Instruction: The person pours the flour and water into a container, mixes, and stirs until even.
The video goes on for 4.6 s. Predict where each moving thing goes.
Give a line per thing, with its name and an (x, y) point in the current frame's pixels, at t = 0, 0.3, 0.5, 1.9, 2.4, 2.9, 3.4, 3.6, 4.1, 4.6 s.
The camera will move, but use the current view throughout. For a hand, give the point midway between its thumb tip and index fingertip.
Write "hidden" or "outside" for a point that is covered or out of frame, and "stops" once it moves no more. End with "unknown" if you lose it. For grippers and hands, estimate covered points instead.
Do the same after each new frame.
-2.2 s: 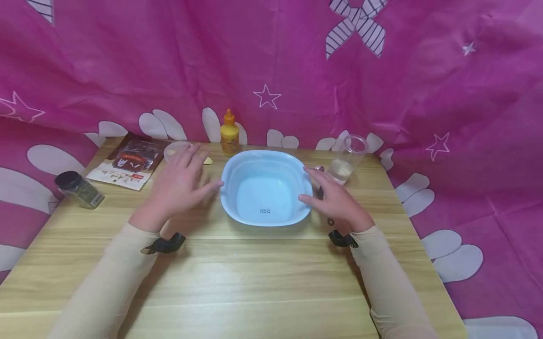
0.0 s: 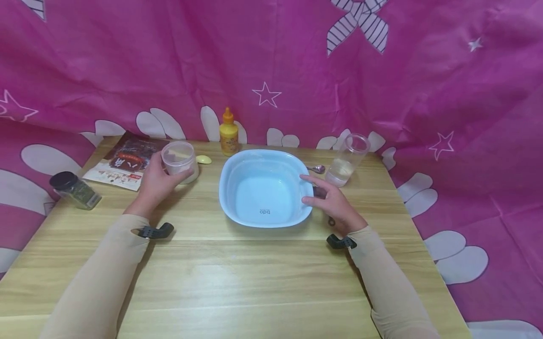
clear plastic flour jar: (181, 162) (179, 164) (179, 163) (194, 153) (210, 150) (224, 152) (234, 153) (238, 154) (246, 156) (249, 157)
left hand: (172, 160) (169, 163) (169, 162) (183, 153) (196, 153) (211, 153) (221, 154) (224, 155) (232, 158) (236, 158)

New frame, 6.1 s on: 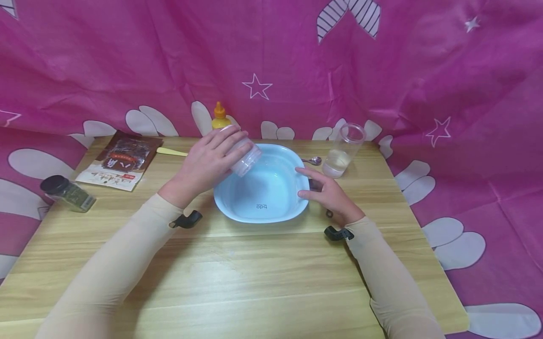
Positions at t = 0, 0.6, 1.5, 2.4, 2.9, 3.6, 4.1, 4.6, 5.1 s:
clear plastic flour jar: (239, 153) (241, 154) (242, 153) (244, 153) (245, 154) (245, 155) (242, 156) (236, 155) (219, 150)
left hand: (237, 152) (237, 150) (236, 149) (238, 151) (238, 152) (239, 154) (238, 154) (228, 152) (212, 148)

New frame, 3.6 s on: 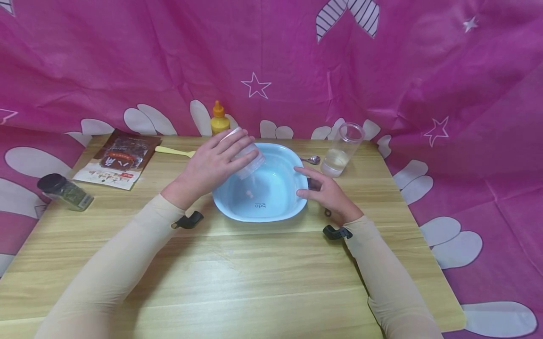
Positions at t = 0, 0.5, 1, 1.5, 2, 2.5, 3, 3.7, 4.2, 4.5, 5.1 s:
clear plastic flour jar: (243, 153) (241, 155) (235, 154) (218, 148) (193, 145) (177, 153) (170, 158) (169, 161) stops
left hand: (238, 153) (237, 153) (226, 151) (211, 147) (186, 144) (169, 149) (162, 155) (161, 158) (156, 155) (150, 149) (152, 141)

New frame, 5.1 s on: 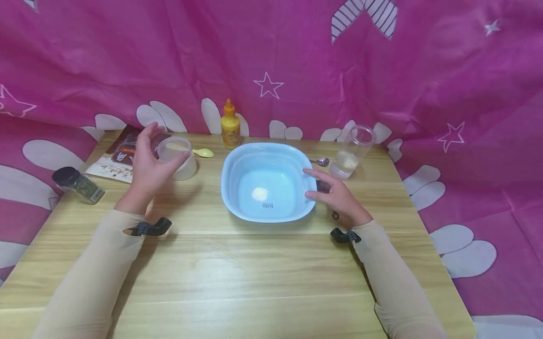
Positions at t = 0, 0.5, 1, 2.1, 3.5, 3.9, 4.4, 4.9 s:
left hand: (164, 138) (192, 148) (212, 165) (222, 176) stops
right hand: (299, 181) (300, 181) (304, 177) (330, 166) (350, 156) (346, 155) (341, 154) (341, 154)

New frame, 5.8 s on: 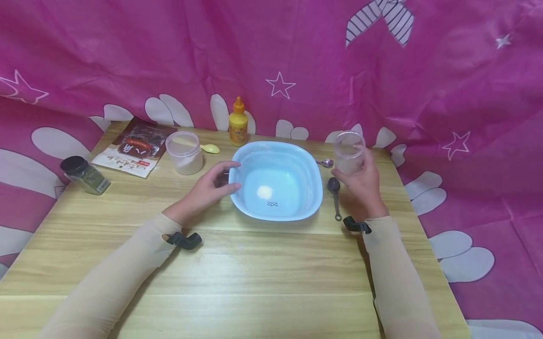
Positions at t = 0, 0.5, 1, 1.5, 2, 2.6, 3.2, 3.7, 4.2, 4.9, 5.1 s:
clear water bottle: (349, 155) (339, 159) (333, 164) (330, 166) stops

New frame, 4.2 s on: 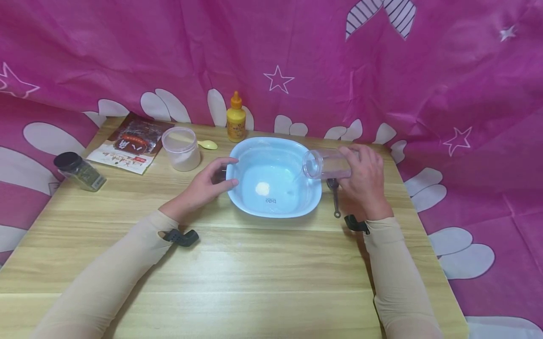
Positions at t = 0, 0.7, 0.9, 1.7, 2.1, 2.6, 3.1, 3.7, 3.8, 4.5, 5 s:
clear water bottle: (327, 164) (327, 164) (328, 163) (338, 155) (353, 151) (365, 152) (372, 150) stops
right hand: (335, 160) (335, 161) (335, 161) (337, 158) (345, 154) (354, 154) (361, 150) (361, 150) (362, 150) (365, 156) (363, 171)

